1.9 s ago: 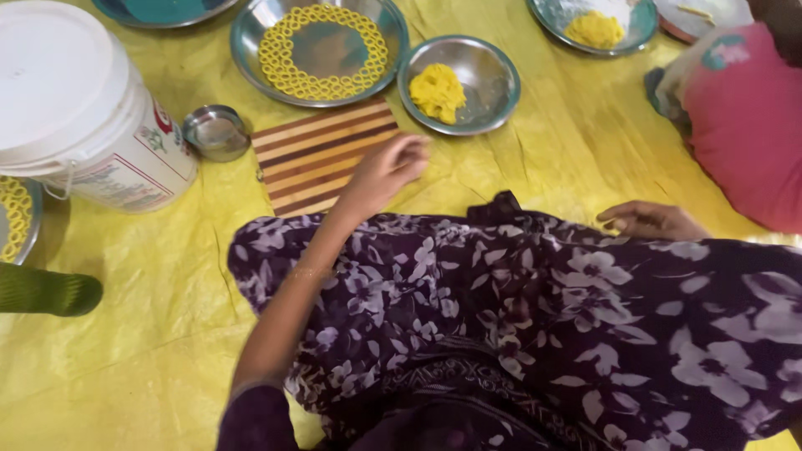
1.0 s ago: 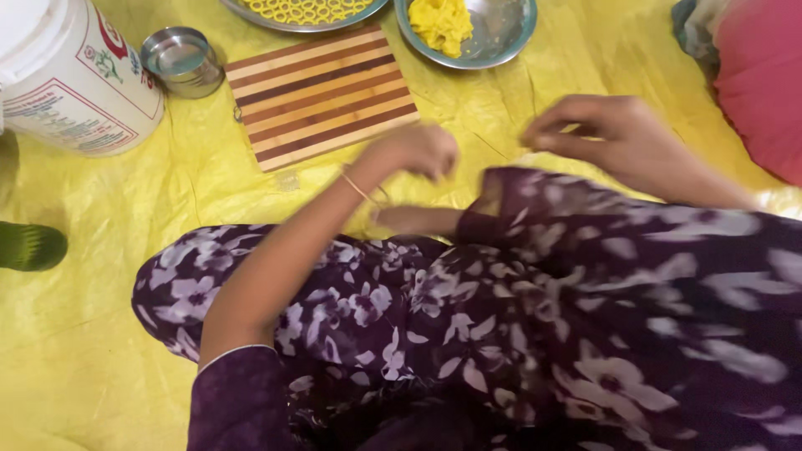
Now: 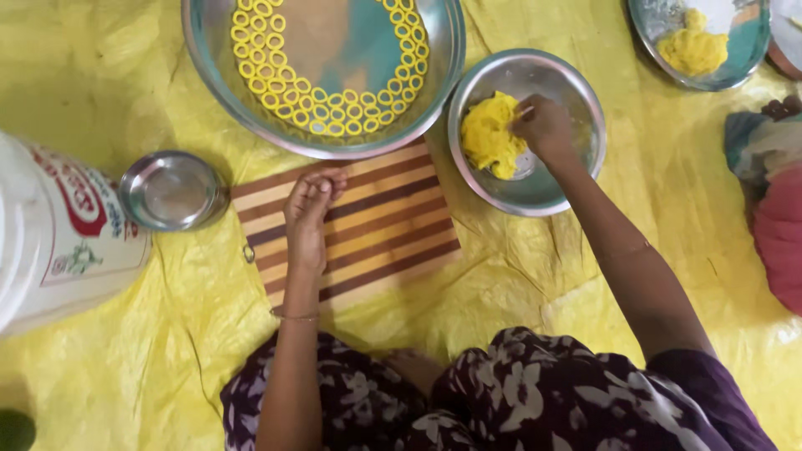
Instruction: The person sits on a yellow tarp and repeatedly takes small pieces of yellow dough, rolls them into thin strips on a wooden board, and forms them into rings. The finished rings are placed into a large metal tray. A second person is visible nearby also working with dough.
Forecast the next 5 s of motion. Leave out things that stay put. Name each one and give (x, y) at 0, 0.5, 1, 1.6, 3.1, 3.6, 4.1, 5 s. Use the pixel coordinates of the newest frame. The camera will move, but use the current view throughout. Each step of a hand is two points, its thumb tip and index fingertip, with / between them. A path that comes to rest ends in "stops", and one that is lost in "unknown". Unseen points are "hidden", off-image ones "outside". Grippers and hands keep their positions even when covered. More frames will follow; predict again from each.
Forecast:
left hand: (325, 183)/(332, 175) (330, 181)/(338, 173) (336, 184)/(343, 175) (345, 188)/(350, 175) (336, 228)/(383, 199) (328, 231)/(388, 197) (367, 212)/(391, 202) (278, 178)/(279, 165)
right hand: (514, 126)/(521, 114) (515, 125)/(521, 118) (500, 129)/(516, 121) (527, 134)/(524, 124) (337, 214)/(350, 164) (344, 218)/(353, 178) (431, 201)/(421, 163) (348, 289)/(327, 246)

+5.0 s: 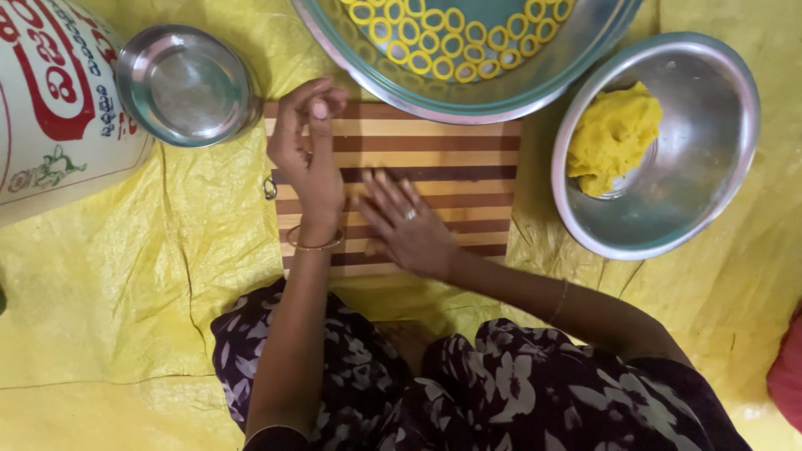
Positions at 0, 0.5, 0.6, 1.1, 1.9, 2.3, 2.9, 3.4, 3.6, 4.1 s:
right hand: (364, 245)/(356, 190) (358, 241)/(343, 194) (354, 233)/(342, 185) (361, 269)/(337, 224) (395, 192)/(375, 150) (351, 273)/(322, 241) (363, 265)/(350, 237) (416, 174)/(409, 124) (356, 235)/(344, 201) (418, 173)/(408, 123)

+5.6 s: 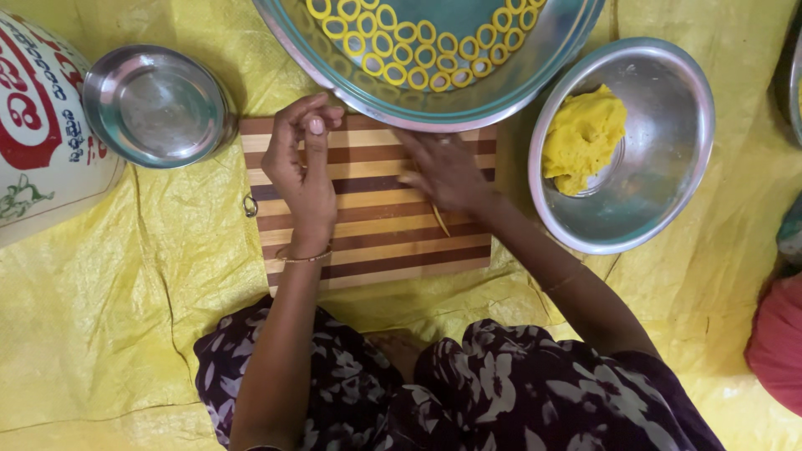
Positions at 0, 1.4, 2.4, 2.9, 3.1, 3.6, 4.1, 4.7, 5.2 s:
small piece of yellow dough: (437, 214) (431, 192) (441, 176) (456, 165) (459, 159) (447, 178) (444, 179) (425, 197) (422, 200)
left hand: (319, 117)/(322, 97) (328, 124)/(331, 101) (423, 187)/(439, 171) (437, 183)/(436, 180) (435, 182)/(437, 178) (440, 190)/(439, 176) (443, 192)/(439, 183) (399, 153)/(398, 142) (200, 110)/(82, 86)
right hand: (397, 175)/(394, 122) (440, 183)/(444, 143) (454, 187)/(454, 178) (486, 168)/(484, 160) (489, 167)/(491, 158) (462, 192)/(456, 178) (459, 190)/(461, 173) (439, 195)/(439, 187) (426, 193)/(423, 179)

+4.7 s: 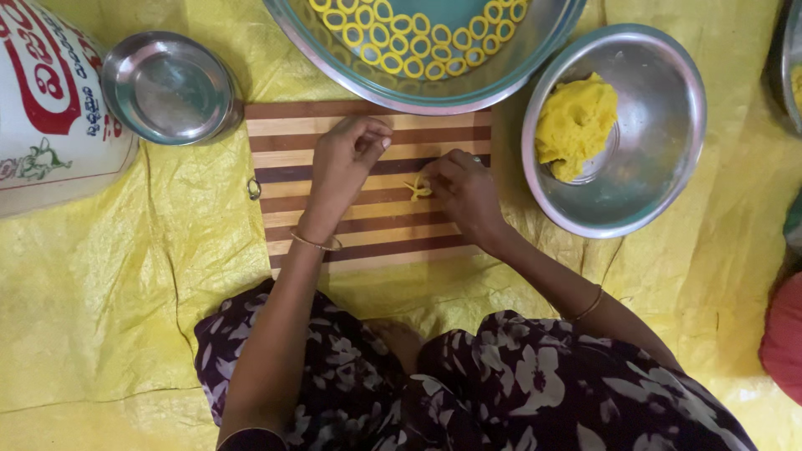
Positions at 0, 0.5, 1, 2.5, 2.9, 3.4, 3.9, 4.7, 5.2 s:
small round steel lid: (165, 88) (159, 85) (161, 94) (188, 162) (194, 99) (149, 47) stops
left hand: (388, 140)/(387, 130) (209, 98)/(109, 69) (173, 145)/(131, 151) (176, 220)/(142, 227) (189, 170)/(150, 172) (188, 206)/(135, 203) (176, 268)/(158, 249) outside outside
right hand: (429, 183)/(428, 174) (415, 178)/(411, 164) (364, 161)/(354, 126) (182, 62)/(176, 45) (282, 87)/(275, 68) (625, 199)/(607, 201) outside outside outside

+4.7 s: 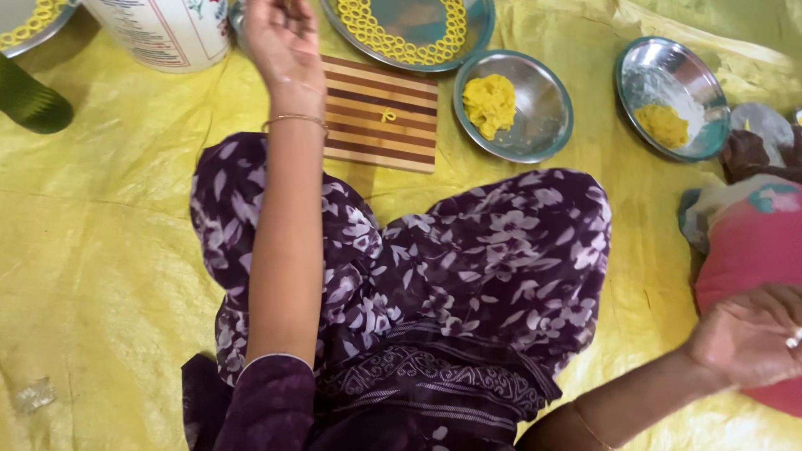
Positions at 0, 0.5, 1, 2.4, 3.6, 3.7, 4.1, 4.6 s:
small piece of yellow dough: (388, 116) (388, 116) (388, 116) (441, 79) (520, 94) (520, 93) (510, 88) (513, 87)
left hand: outside (240, 8)/outside (191, 35)/(198, 40) (220, 28)/(221, 24) (229, 36)/(231, 35) stops
right hand: outside/(794, 337) (768, 227)/(737, 232) (407, 68)/(398, 61) (448, 69)/(447, 67) (512, 83)/(514, 85) (513, 79)/(513, 81) (519, 77)/(512, 76) (522, 71)/(518, 75)

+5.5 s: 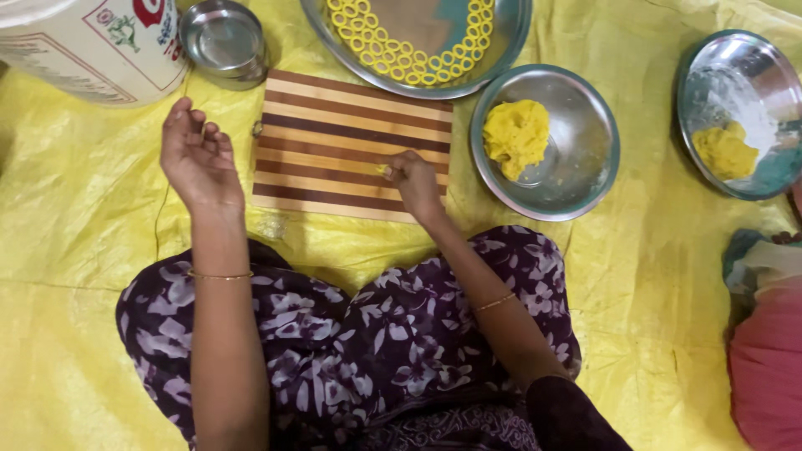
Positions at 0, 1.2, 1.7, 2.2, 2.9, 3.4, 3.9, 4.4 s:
small piece of yellow dough: (383, 169) (367, 155) (362, 160) hidden hidden hidden hidden hidden
left hand: (181, 114)/(185, 104) (235, 84)/(238, 75) (246, 90)/(249, 81) (270, 90)/(272, 83) (275, 92)/(279, 85) stops
right hand: (386, 169)/(381, 158) (362, 121)/(393, 93) (362, 128)/(389, 94) (347, 140)/(366, 103) (316, 170)/(326, 131) (298, 186)/(299, 152) (299, 181)/(302, 147) (305, 166)/(315, 126)

